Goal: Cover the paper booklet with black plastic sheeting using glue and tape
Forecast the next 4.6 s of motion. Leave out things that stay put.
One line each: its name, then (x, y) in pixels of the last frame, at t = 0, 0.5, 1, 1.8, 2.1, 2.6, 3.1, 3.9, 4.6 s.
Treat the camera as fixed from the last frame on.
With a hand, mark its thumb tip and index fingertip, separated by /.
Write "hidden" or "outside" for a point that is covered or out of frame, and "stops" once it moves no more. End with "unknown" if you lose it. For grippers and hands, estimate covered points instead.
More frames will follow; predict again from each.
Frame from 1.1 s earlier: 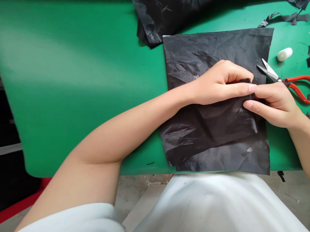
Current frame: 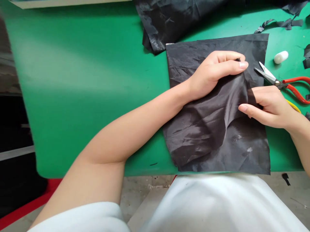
black plastic sheet: (213, 116) (213, 117) (214, 121) stops
left hand: (265, 56)/(229, 74) (271, 66)/(229, 81) (264, 93)/(231, 99) (269, 92)/(230, 100) (269, 90)/(231, 100) (267, 87)/(231, 99) (252, 90)/(231, 99) stops
right hand: (237, 109)/(252, 116) (239, 112)/(255, 115) (239, 104)/(249, 111) (243, 101)/(254, 111) (243, 101)/(250, 111) (243, 100)/(248, 110) (242, 100)/(249, 110) (242, 101)/(244, 111) (242, 100)/(246, 111)

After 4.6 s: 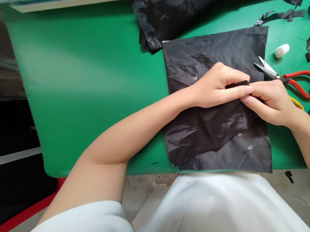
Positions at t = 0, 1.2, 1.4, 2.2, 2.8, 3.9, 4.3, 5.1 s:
left hand: (252, 87)/(229, 98) (251, 88)/(228, 96) (256, 88)/(229, 97) (268, 92)/(228, 94) (267, 88)/(226, 97) (265, 92)/(225, 94) (265, 89)/(225, 95) (262, 90)/(226, 96)
right hand: (241, 97)/(246, 108) (238, 99)/(244, 108) (239, 97)/(244, 108) (240, 97)/(244, 106) (238, 98)/(240, 105) (236, 97)/(240, 104) (237, 97)/(240, 104) (239, 96)/(244, 106)

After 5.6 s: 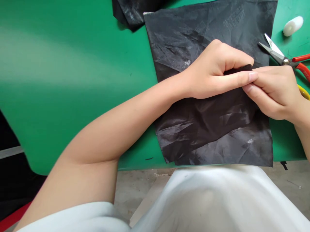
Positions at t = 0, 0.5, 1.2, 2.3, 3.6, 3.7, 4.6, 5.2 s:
left hand: (278, 70)/(229, 85) (272, 66)/(231, 82) (260, 68)/(225, 78) (285, 72)/(220, 79) (268, 70)/(219, 72) (265, 63)/(219, 71) (257, 43)/(220, 70) (248, 36)/(219, 74)
right hand: (243, 84)/(250, 97) (241, 87)/(250, 99) (236, 93)/(264, 100) (236, 92)/(262, 100) (231, 92)/(243, 96) (230, 92)/(241, 95) (227, 92)/(236, 95) (231, 88)/(239, 93)

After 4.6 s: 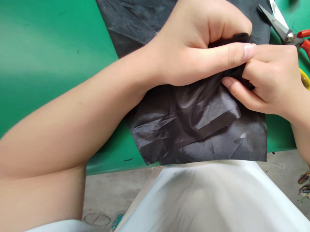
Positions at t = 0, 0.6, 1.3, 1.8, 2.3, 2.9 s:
black plastic sheet: (195, 106) (196, 105) (196, 104) (198, 100) (197, 97) (199, 96)
right hand: (218, 79)/(229, 84) (222, 73)/(232, 82) (220, 77)/(239, 88) (222, 80)/(242, 89) (223, 83)/(239, 91) (222, 88)/(245, 97)

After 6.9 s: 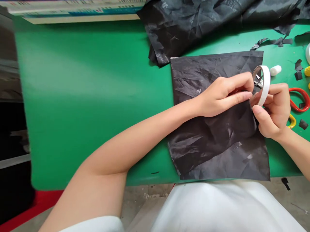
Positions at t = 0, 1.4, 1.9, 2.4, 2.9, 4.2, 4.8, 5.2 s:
black plastic sheet: (216, 129) (216, 130) (216, 131) (216, 130) (216, 129) (219, 130) (217, 133) (219, 136)
white tape roll: hidden (259, 89) (260, 94) (259, 93) (261, 93) (259, 81) (260, 79) (254, 71)
left hand: (258, 94)/(246, 100) (262, 99)/(245, 103) (255, 97)/(244, 106) (264, 106)/(246, 104) (264, 99)/(240, 105) (262, 86)/(247, 96) (265, 95)/(247, 93) (259, 78)/(242, 86)

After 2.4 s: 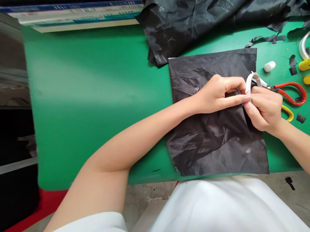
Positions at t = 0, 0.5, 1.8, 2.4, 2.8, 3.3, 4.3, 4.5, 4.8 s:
black plastic sheet: (213, 126) (213, 125) (216, 125) (214, 128) (215, 130) (215, 132) (213, 137) stops
white tape roll: (253, 87) (255, 87) (252, 75) (253, 73) (246, 65) (249, 69) (263, 83) stops
scissors with red and yellow handles: (274, 89) (274, 89) (274, 89) (274, 89) (274, 89) (291, 89) (281, 123) stops
left hand: (258, 99)/(242, 99) (257, 91)/(236, 100) (254, 78)/(242, 91) (256, 87)/(242, 88) (250, 71)/(237, 81) (253, 87)/(235, 89) (255, 106)/(243, 102) stops
right hand: (244, 102)/(255, 114) (241, 104)/(251, 115) (242, 96)/(248, 102) (243, 95)/(246, 98) (287, 109)/(293, 91) (288, 103)/(296, 98) (283, 137)/(280, 140) (278, 132)/(282, 138) (273, 133)/(287, 136)

